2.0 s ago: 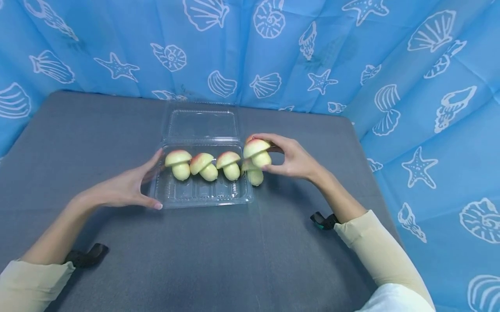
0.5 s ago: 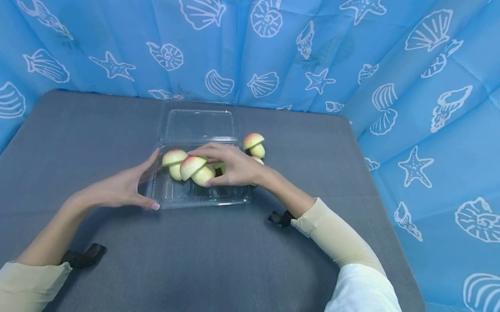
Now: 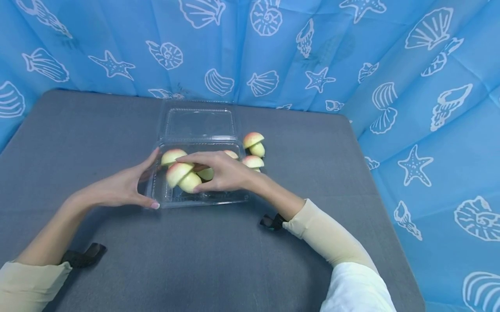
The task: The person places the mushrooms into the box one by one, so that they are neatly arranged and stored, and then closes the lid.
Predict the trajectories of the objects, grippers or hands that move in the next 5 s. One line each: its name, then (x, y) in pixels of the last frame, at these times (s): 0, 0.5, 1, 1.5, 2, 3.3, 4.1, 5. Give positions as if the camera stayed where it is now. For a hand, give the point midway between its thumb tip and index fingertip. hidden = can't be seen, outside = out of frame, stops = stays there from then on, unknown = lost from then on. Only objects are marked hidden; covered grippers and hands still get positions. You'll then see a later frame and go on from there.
yellow mushroom with red-tipped cap: (183, 177) (175, 183) (173, 188) stops
right hand: (189, 177) (181, 184) (180, 187) (183, 186) (190, 183) (231, 161) (258, 158) (256, 171)

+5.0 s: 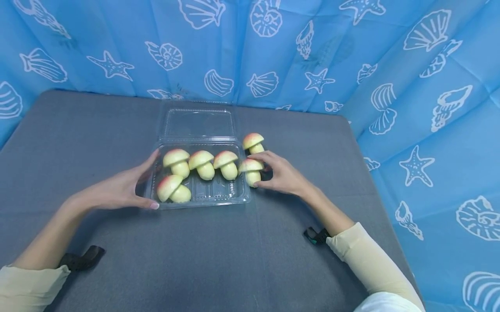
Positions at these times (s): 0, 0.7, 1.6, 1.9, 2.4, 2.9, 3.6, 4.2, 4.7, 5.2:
yellow mushroom with red-tipped cap: (252, 171) (255, 171) (256, 160) (251, 162) (239, 164) (224, 170) (205, 181) (200, 184) (204, 189) (205, 188)
right hand: (256, 172) (258, 172) (261, 163) (254, 163) (244, 165) (227, 171) (209, 181) (205, 184) (209, 186) (217, 182)

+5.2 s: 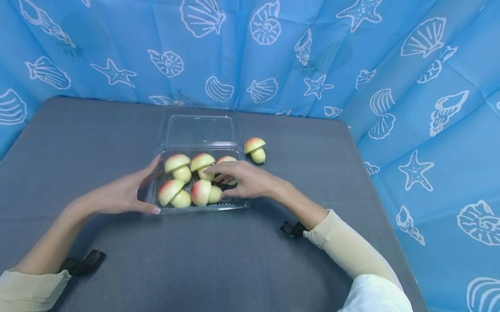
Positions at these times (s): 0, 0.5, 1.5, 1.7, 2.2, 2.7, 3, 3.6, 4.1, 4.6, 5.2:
right hand: (217, 186) (226, 178) (252, 160) (257, 156) (262, 150) (262, 144) (260, 146) (257, 149) (260, 149) (259, 148) (252, 153)

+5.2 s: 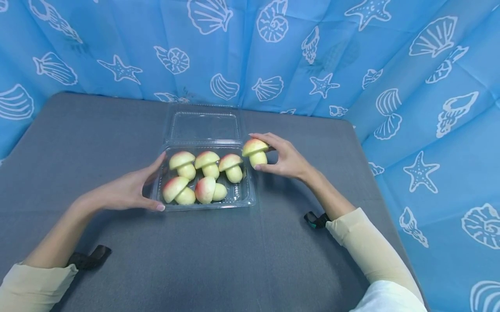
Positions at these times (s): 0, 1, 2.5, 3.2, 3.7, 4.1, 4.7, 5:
yellow mushroom with red-tipped cap: (255, 153) (240, 172) (235, 182) stops
right hand: (257, 152) (243, 172) (242, 175) (249, 148) (250, 138) (252, 132) stops

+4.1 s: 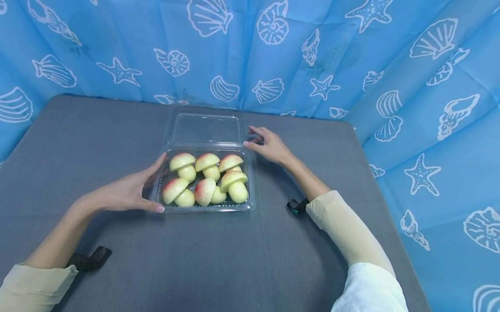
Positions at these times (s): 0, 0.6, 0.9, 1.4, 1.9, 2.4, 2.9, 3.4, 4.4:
clear plastic hinged box lid: (206, 127) (208, 126) (208, 123) (209, 106) (206, 109) (203, 132) (205, 159) (205, 170) (207, 174)
right hand: (252, 135) (250, 135) (251, 135) (253, 134) (255, 141) (258, 150) (260, 152) (258, 155) (257, 173)

